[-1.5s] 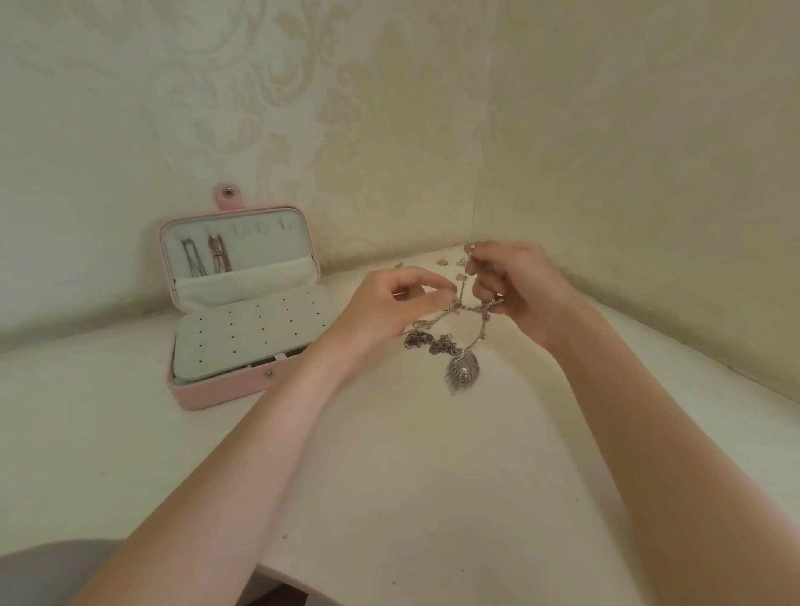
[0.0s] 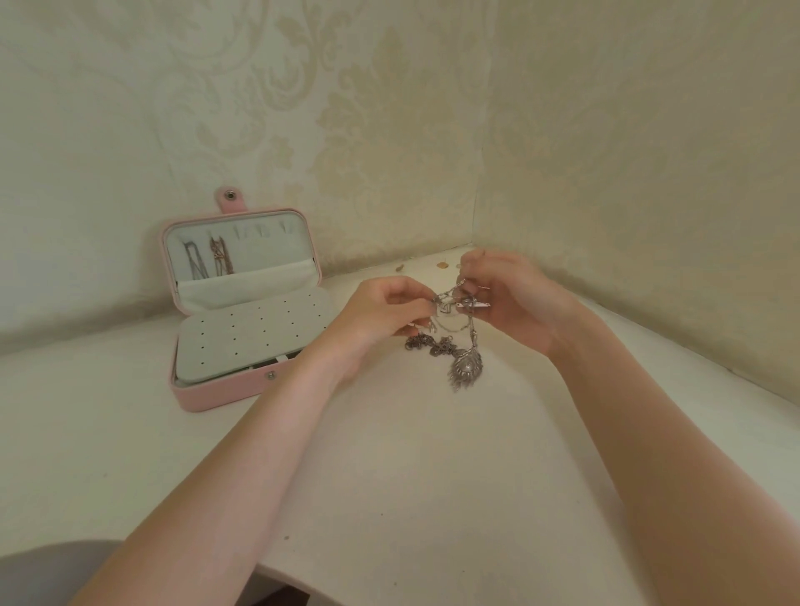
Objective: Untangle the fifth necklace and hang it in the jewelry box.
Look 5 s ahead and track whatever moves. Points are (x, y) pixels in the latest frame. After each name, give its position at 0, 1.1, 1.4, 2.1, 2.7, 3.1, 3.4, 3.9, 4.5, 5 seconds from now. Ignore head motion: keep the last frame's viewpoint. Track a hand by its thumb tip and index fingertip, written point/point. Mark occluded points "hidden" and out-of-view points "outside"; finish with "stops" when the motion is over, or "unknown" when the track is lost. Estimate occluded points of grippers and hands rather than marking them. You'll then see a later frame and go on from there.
silver necklace with feather pendant: (464, 337) (469, 346) (467, 343) (459, 349) (455, 336) (456, 329) (448, 335) (454, 333) (444, 339) (440, 341)
left hand: (435, 307)/(439, 303) (439, 317)/(437, 311) (429, 312)/(432, 299) (444, 295)/(449, 301) (398, 257)/(393, 262) (430, 283)/(418, 280) (425, 281)/(426, 302) (325, 212)/(391, 212) (454, 295)/(460, 289) (444, 294)/(448, 294)
right hand: (453, 274)/(466, 270) (453, 283)/(462, 289) (446, 265)/(456, 278) (434, 273)/(435, 268) (461, 249)/(454, 232) (475, 245)/(472, 228) (451, 264)/(444, 247) (467, 266)/(461, 253) (449, 258)/(441, 244) (450, 259)/(447, 250)

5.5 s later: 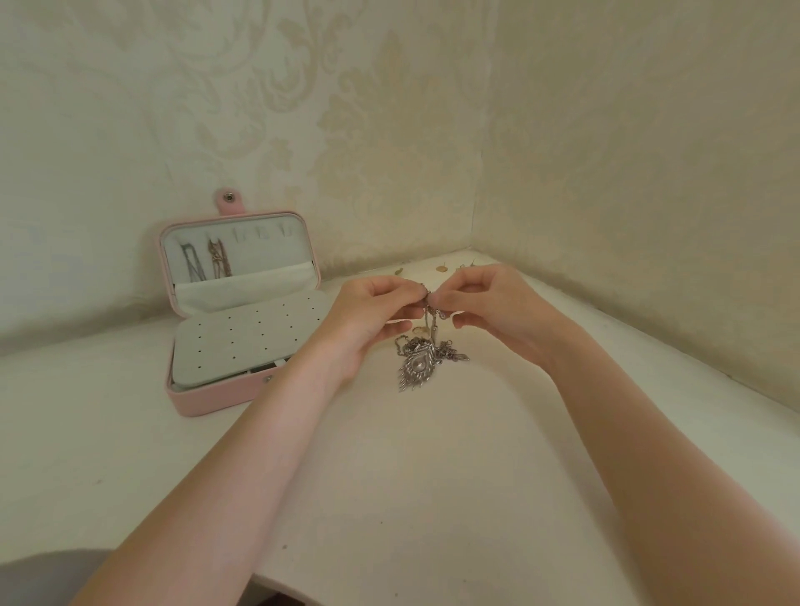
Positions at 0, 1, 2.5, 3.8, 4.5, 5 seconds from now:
silver necklace with feather pendant: (424, 341) (465, 319) (478, 304) (451, 346) stops
left hand: (427, 289)/(431, 294) (403, 266)/(403, 271) (455, 322)/(460, 318) (433, 302)/(439, 314) (426, 302)/(434, 320) (422, 299)/(431, 312)
right hand: (426, 303)/(435, 305) (454, 267)/(471, 273) (486, 239)/(499, 252) (437, 303)/(431, 308) (433, 307)/(433, 312) (435, 308)/(437, 317)

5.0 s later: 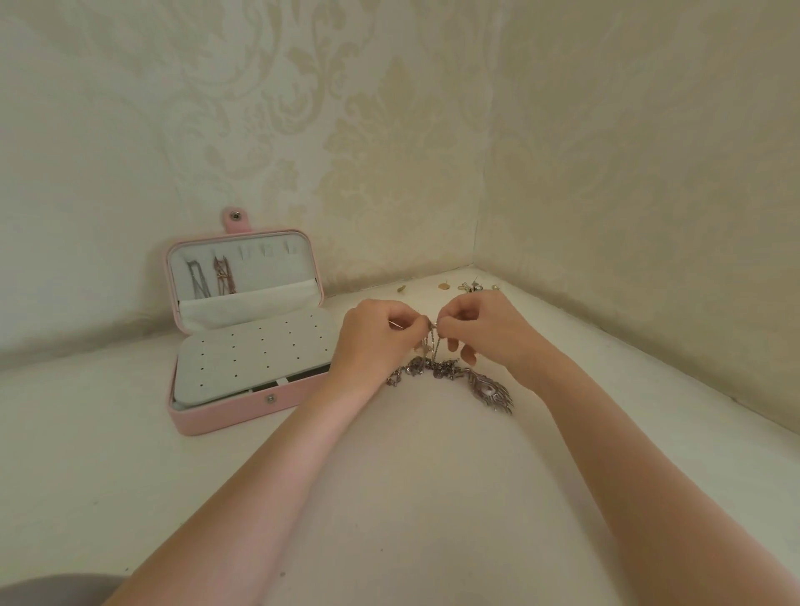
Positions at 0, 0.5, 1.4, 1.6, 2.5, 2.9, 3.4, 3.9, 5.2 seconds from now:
silver necklace with feather pendant: (450, 362) (443, 352) (471, 361) (466, 359) (453, 361) (449, 360) (456, 359) (442, 362) (448, 361)
left hand: (424, 319)/(433, 332) (410, 288)/(411, 295) (474, 352)/(474, 328) (464, 338)/(468, 333) (441, 330)/(443, 341) (440, 330)/(439, 326) (449, 319)/(452, 317) (443, 326)/(440, 330) (448, 320)/(449, 329)
right hand: (437, 327)/(439, 337) (456, 297)/(461, 306) (458, 284)/(475, 289) (451, 287)/(458, 288) (442, 332)/(450, 330) (444, 332)/(458, 311) (446, 322)/(454, 302) (440, 336)/(439, 315) (447, 323)/(448, 302)

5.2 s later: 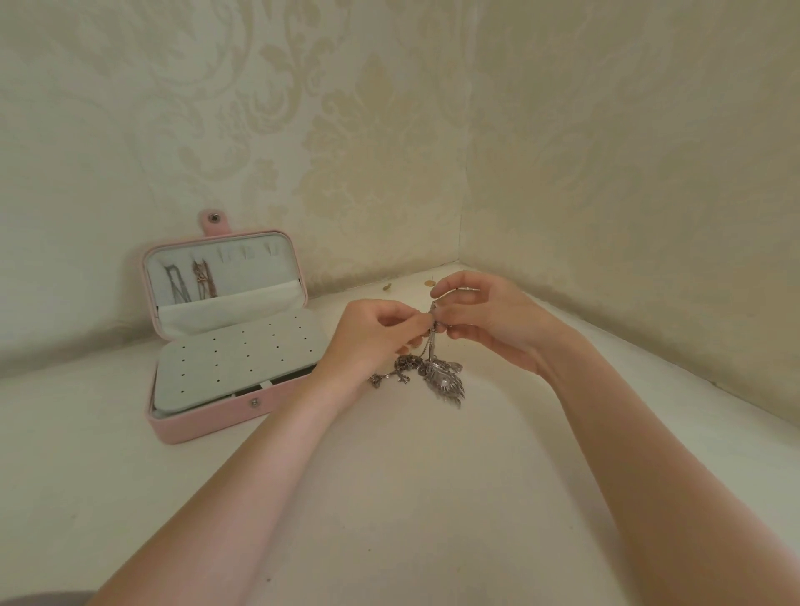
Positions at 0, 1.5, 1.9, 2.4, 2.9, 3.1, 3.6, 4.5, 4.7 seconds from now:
left hand: (432, 316)/(433, 326) (417, 333)/(425, 338) (418, 318)/(416, 329) (412, 317)/(413, 324) (417, 319)/(416, 324) (417, 323)/(415, 323) (404, 313)/(395, 311) (421, 344)/(422, 336) (407, 313)/(398, 306)
right hand: (431, 320)/(432, 298) (428, 332)/(423, 320) (426, 329)/(421, 319) (429, 328)/(428, 322) (424, 333)/(426, 334) (436, 321)/(437, 325) (445, 288)/(453, 292) (470, 264)/(473, 262) (474, 271)/(477, 268)

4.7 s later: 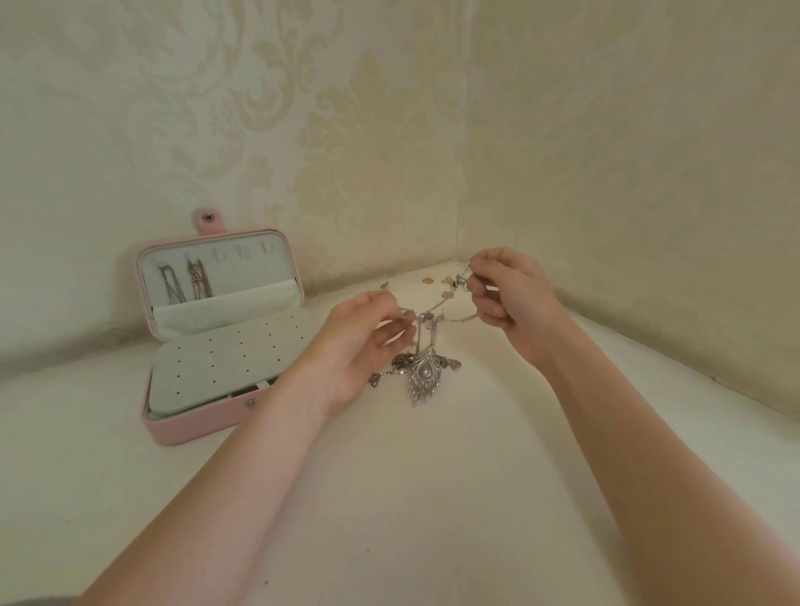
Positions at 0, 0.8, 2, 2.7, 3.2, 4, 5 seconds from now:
silver necklace with feather pendant: (426, 347) (405, 327) (393, 320) (403, 324) (412, 328) (450, 326) (425, 328)
left hand: (404, 311)/(395, 304) (390, 295)/(385, 285) (367, 299)/(359, 291) (380, 284)/(407, 296) (381, 281)/(412, 293) (416, 301)/(421, 304) (415, 304)/(419, 306)
right hand: (472, 268)/(474, 264) (461, 299)/(457, 298) (461, 243)/(474, 292) (440, 275)/(427, 310) (406, 304)/(403, 311) (429, 283)/(435, 287) (423, 303)/(425, 308)

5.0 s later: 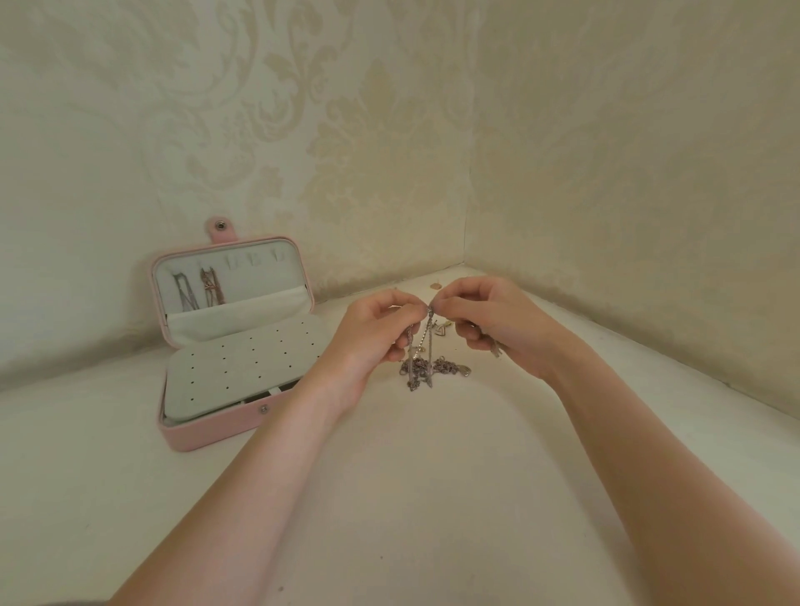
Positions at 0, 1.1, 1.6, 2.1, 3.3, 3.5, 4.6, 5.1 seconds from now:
silver necklace with feather pendant: (435, 335) (433, 340) (432, 313) (442, 310) (449, 314) (439, 327) (453, 308) (430, 311)
left hand: (425, 310)/(429, 313) (425, 315)/(423, 310) (392, 282)/(392, 279) (373, 268)/(371, 262) (381, 289)/(385, 278) (360, 296)/(373, 281) (371, 277)/(371, 284) (347, 247)/(355, 227)
right hand: (432, 310)/(435, 315) (437, 322)/(439, 323) (463, 290)/(469, 304) (476, 261)/(480, 279) (453, 293)/(466, 300) (432, 304)/(433, 319) (517, 230)/(505, 246) (468, 264)/(462, 284)

